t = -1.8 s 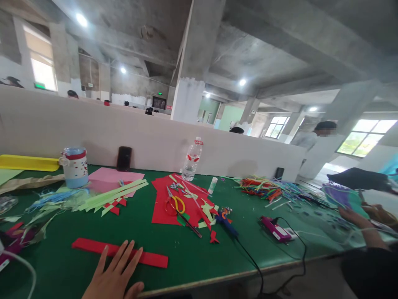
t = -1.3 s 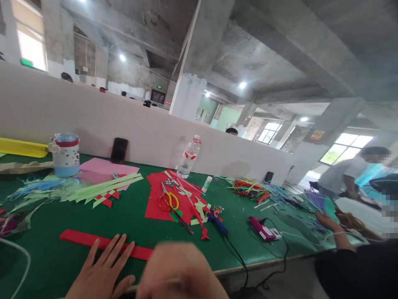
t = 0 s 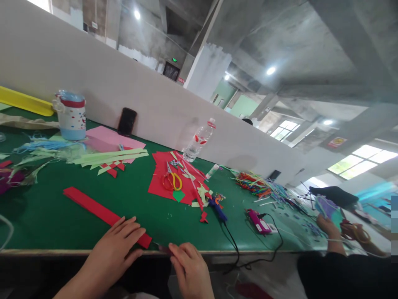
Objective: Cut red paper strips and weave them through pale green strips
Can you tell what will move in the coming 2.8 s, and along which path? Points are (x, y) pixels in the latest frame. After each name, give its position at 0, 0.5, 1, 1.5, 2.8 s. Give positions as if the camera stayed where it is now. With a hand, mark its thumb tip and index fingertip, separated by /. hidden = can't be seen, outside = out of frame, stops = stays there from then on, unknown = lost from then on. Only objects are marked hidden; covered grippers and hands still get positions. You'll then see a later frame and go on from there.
small purple craft knife: (164, 248) (166, 255) (163, 250) (161, 243) (160, 239)
left hand: (140, 247)/(145, 232) (144, 243)/(145, 235) (143, 241)/(144, 235) (126, 275)/(145, 241) (123, 286)/(143, 242)
right hand: (176, 257)/(167, 247) (177, 263)/(168, 253) (173, 255)/(165, 245) (173, 248)/(164, 239) (169, 240)/(161, 234)

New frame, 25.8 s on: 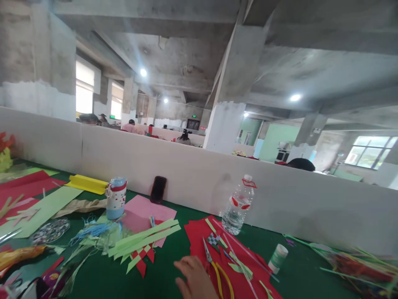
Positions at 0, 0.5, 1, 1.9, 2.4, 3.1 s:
red and pale green woven paper piece: (142, 257) (141, 256) (147, 254) (178, 296) (171, 276) (176, 286)
right hand: (180, 282)/(172, 265) (152, 252)/(151, 246) (151, 249)/(154, 250) (189, 290)/(187, 298) (181, 279)/(176, 287) (187, 280)/(183, 283)

